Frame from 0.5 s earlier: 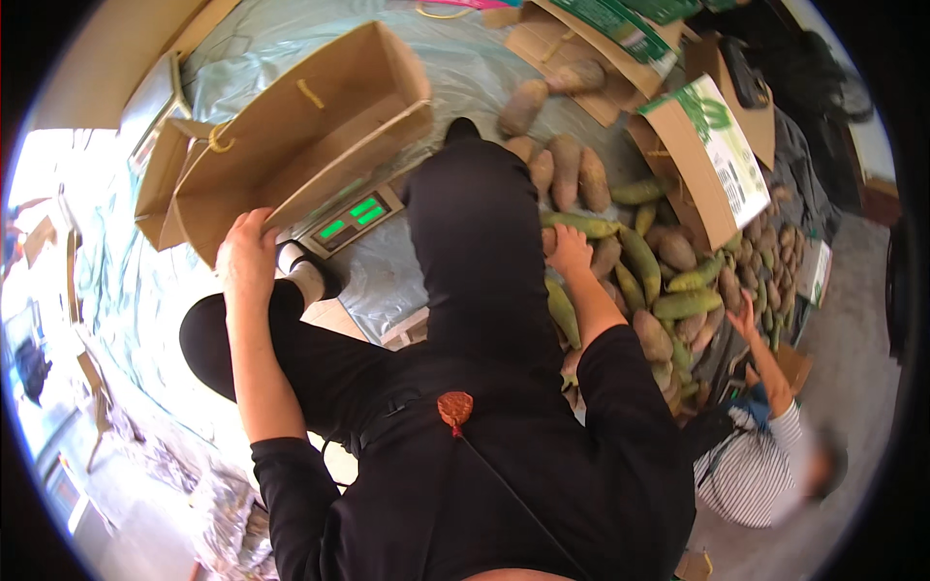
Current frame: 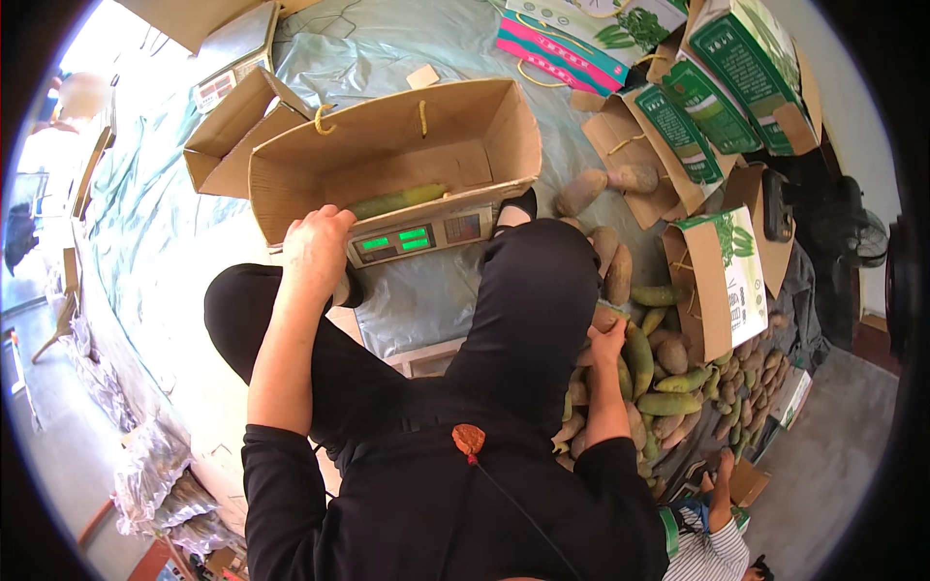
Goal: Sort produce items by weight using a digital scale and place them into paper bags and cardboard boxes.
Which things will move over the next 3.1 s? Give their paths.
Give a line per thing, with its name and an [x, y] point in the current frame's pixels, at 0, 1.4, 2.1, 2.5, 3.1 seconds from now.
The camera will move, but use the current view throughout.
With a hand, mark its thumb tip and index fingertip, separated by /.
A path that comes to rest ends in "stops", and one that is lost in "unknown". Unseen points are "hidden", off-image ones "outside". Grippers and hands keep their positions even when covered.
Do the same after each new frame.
reddish-brown sweet potato: [603, 318] [441, 185] stops
long yellow-green vegetable: [561, 384] [561, 384] [561, 384] [553, 370] [570, 363]
left hand: [344, 234]/[347, 225] [337, 237]/[355, 214] [330, 224]/[335, 194] [323, 225]/[324, 195] [330, 235]/[332, 215]
right hand: [587, 324]/[609, 313] [449, 171]/[439, 157] [596, 238]/[601, 221] [548, 366]/[560, 355] [561, 388]/[583, 370]

